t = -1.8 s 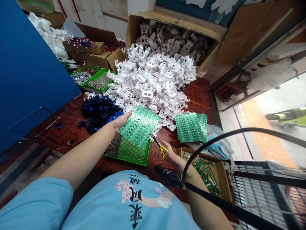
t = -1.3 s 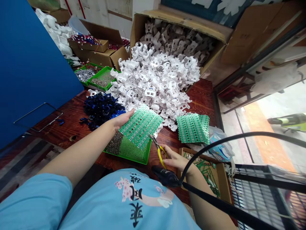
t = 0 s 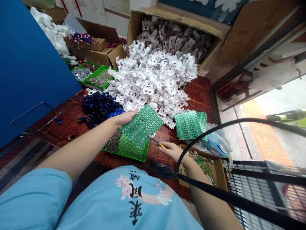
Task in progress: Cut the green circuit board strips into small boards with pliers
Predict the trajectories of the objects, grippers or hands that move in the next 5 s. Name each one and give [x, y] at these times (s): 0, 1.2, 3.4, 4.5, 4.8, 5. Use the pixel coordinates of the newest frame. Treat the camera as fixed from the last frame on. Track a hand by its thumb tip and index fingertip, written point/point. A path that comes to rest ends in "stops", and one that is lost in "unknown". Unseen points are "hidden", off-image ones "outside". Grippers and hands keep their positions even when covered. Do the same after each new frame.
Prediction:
yellow-handled pliers: [160, 144] [167, 151] outside [145, 161] [148, 161] [148, 161]
green circuit board panel: [142, 126] [154, 135] [135, 114] [128, 116] stops
left hand: [139, 111]/[145, 119] [153, 122]/[153, 128] [119, 107]/[136, 109] [113, 105]/[126, 108] stops
right hand: [159, 148]/[156, 148] [167, 155]/[167, 160] outside/[198, 204] [148, 160]/[138, 162] stops

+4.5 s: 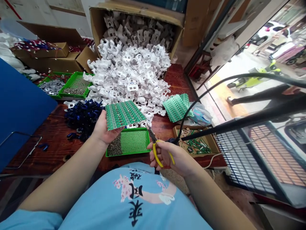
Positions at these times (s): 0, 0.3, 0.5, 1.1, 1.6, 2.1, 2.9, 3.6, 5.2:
yellow-handled pliers: [156, 145] [158, 145] [158, 144] [155, 142] [155, 141] [157, 136] [163, 155] [164, 160] [184, 140]
green circuit board panel: [124, 114] [126, 115] [125, 115] [125, 115] [128, 116] [133, 113] [139, 125] [151, 140] [154, 115]
left hand: [106, 108]/[120, 107] [107, 108]/[121, 107] [106, 107]/[121, 105] [105, 107]/[122, 104] [110, 105]/[125, 102] [124, 106]/[134, 107] [137, 116]/[141, 117] [151, 130]/[157, 136] [145, 108]/[154, 110]
right hand: [158, 143]/[150, 149] [159, 142]/[152, 148] [158, 141]/[151, 148] [155, 140]/[150, 146] [154, 138]/[151, 145] [153, 141]/[154, 143] [163, 150]/[159, 152] [164, 157]/[162, 163] [184, 141]/[176, 139]

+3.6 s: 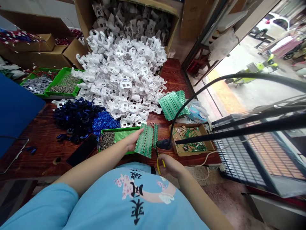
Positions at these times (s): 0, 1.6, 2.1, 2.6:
yellow-handled pliers: [159, 160] [179, 140] [162, 133] [162, 131]
green circuit board panel: [145, 141] [148, 114] [143, 111] [139, 109]
left hand: [145, 129]/[151, 136] [139, 106]/[148, 108] unknown
right hand: [158, 157]/[156, 163] [178, 141]/[171, 139] [164, 136]/[157, 133] [166, 134]/[157, 133]

